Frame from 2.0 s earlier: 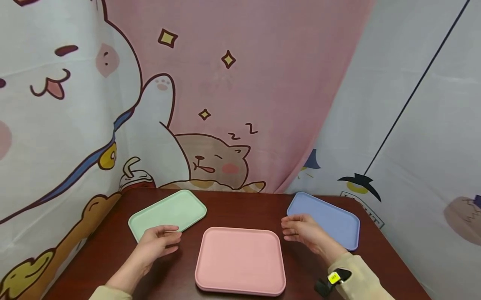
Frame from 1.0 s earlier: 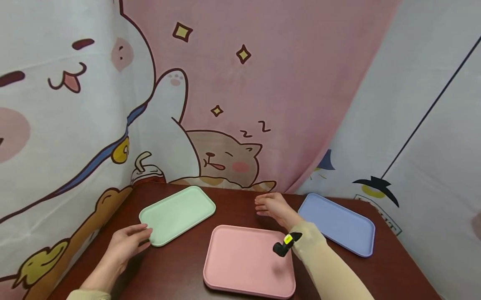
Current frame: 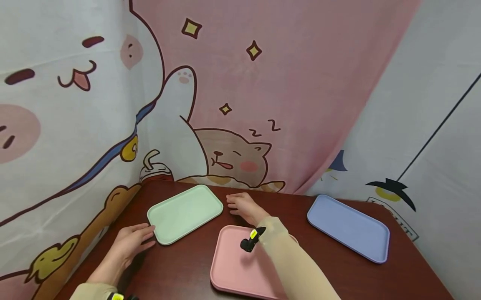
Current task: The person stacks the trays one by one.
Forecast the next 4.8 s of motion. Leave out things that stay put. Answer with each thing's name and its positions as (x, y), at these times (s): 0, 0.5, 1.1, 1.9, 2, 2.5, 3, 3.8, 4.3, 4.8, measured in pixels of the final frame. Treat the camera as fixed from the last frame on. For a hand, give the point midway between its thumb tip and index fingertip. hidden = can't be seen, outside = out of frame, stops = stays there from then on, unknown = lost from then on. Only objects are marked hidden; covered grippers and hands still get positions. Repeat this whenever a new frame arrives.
green tray: (185, 214) (185, 214) (188, 217) (192, 215) (193, 215) (207, 213) (222, 213) (246, 222) (257, 233) (263, 244)
left hand: (155, 225) (155, 226) (157, 226) (160, 222) (162, 222) (174, 218) (188, 213) (210, 216) (219, 223) (225, 234)
right hand: (232, 198) (228, 200) (226, 207) (229, 202) (231, 203) (245, 206) (263, 211) (290, 226) (303, 241) (309, 252)

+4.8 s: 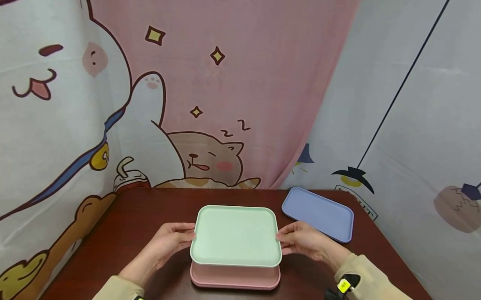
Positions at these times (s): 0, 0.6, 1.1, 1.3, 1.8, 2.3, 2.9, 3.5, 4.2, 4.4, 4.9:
green tray: (236, 236) (237, 242) (236, 247) (235, 249) (235, 251) (235, 252) (236, 253) stops
left hand: (202, 232) (202, 238) (202, 242) (201, 244) (201, 246) (201, 247) (201, 249) (201, 250) (199, 231) (203, 223) (223, 211)
right hand: (280, 239) (282, 245) (282, 249) (281, 251) (280, 253) (281, 253) (282, 255) (282, 255) (307, 238) (322, 231) (351, 227)

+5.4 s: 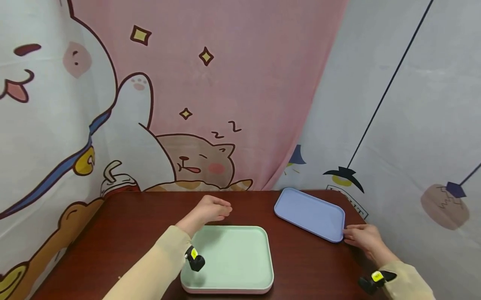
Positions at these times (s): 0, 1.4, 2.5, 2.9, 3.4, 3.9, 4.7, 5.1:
blue tray: (310, 215) (310, 215) (304, 227) (305, 226) (302, 220) (288, 213) (264, 215) (255, 220)
left hand: (236, 210) (268, 207) (274, 213) (275, 215) (272, 209) (258, 201) (231, 207) (221, 212)
right hand: (352, 230) (348, 239) (345, 242) (345, 240) (343, 235) (333, 226) (310, 223) (302, 226)

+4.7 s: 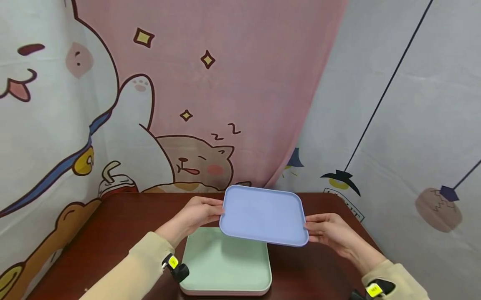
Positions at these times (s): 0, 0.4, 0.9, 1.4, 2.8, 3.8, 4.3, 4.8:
blue tray: (264, 216) (255, 220) (244, 228) (237, 235) (228, 251) (226, 255) stops
left hand: (230, 208) (220, 213) (208, 223) (200, 232) (191, 249) (191, 253) stops
right hand: (308, 224) (300, 227) (289, 234) (282, 240) (274, 255) (273, 259) stops

